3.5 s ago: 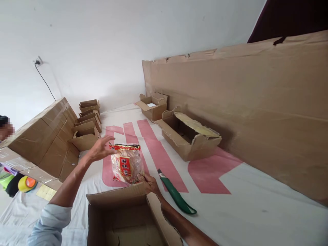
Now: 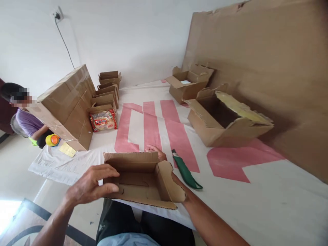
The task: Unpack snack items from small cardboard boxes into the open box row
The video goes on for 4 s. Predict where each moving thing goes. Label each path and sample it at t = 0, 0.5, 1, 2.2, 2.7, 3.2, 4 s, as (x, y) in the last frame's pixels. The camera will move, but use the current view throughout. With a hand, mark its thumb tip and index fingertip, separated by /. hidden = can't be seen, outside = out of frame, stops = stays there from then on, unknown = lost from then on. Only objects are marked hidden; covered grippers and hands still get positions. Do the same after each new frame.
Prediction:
empty open cardboard box: hidden (138, 177) (137, 179) (137, 176) (153, 171) (159, 173) (158, 175)
left hand: (118, 188)/(122, 178) (112, 195)/(112, 185) (103, 194)/(105, 186) (98, 179)/(96, 161) (117, 183)/(115, 175) (120, 188)/(117, 189) (116, 190)/(117, 193)

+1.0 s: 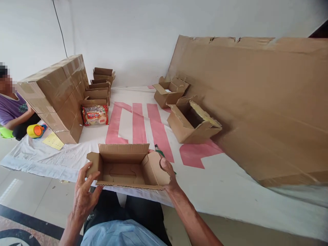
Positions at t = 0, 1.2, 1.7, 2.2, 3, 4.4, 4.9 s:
empty open cardboard box: (128, 168) (127, 166) (141, 162) (146, 163) (146, 165) hidden hidden
left hand: (98, 183)/(100, 174) (97, 166)/(95, 149) (114, 170)/(112, 163) (117, 174)/(113, 176) (113, 177)/(113, 180) (52, 138)/(51, 142) (52, 129)/(51, 133)

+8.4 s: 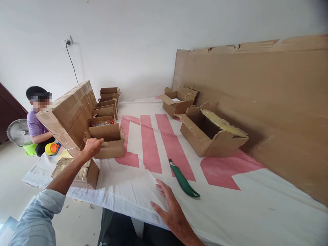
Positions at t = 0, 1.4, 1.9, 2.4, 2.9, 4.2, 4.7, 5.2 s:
small tape-covered cardboard box: (77, 173) (77, 173) (77, 173) (78, 172) (94, 175) (136, 180) (129, 182) (128, 181)
right hand: (152, 200)/(156, 181) (152, 199)/(150, 191) (152, 201)/(149, 195) (152, 200)/(148, 194) (152, 200)/(149, 192) (152, 191)/(151, 181) (149, 194)/(149, 186) (147, 193)/(149, 189)

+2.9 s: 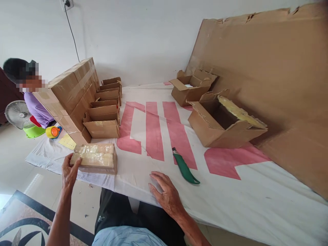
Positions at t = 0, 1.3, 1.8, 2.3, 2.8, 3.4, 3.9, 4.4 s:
small tape-covered cardboard box: (95, 159) (137, 165) (131, 166) (129, 166) (128, 165) (128, 166) (126, 168) (126, 168)
green utility knife: (184, 167) (184, 167) (184, 167) (184, 167) (181, 165) (181, 155) (136, 158) (132, 159)
left hand: (80, 157)/(76, 154) (122, 182)/(112, 161) (106, 176)/(106, 164) (103, 164)/(109, 160) (107, 169)/(108, 159) (107, 171)/(108, 160) stops
right hand: (150, 183)/(148, 176) (152, 175)/(151, 166) (149, 177)/(149, 170) (147, 177)/(149, 173) (174, 171)/(175, 166) (183, 160)/(183, 164) (135, 161)/(130, 160) (130, 162)/(126, 160)

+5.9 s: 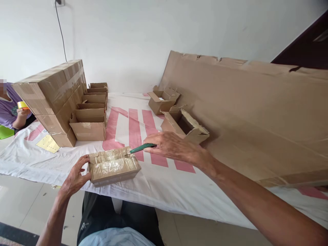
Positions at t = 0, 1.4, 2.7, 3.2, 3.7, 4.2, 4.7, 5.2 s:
small tape-covered cardboard box: (113, 166) (115, 167) (117, 167) (122, 167) (123, 167) (123, 167) (119, 171) (118, 171)
green utility knife: (142, 148) (121, 157) (127, 155) (132, 160) (175, 144) (152, 167) (163, 177) (163, 177)
left hand: (93, 171)/(95, 163) (92, 176)/(100, 161) (95, 173)/(102, 160) (98, 173)/(107, 160) (102, 171)/(108, 159) (106, 176)/(102, 147) (101, 167)/(94, 145) (103, 151)/(102, 151)
right hand: (149, 145)/(148, 148) (124, 158)/(119, 157) (127, 156)/(127, 158) (135, 158)/(135, 161) (175, 148)/(169, 147) (155, 165)/(152, 160) (138, 171)/(138, 157) (116, 150)/(117, 151)

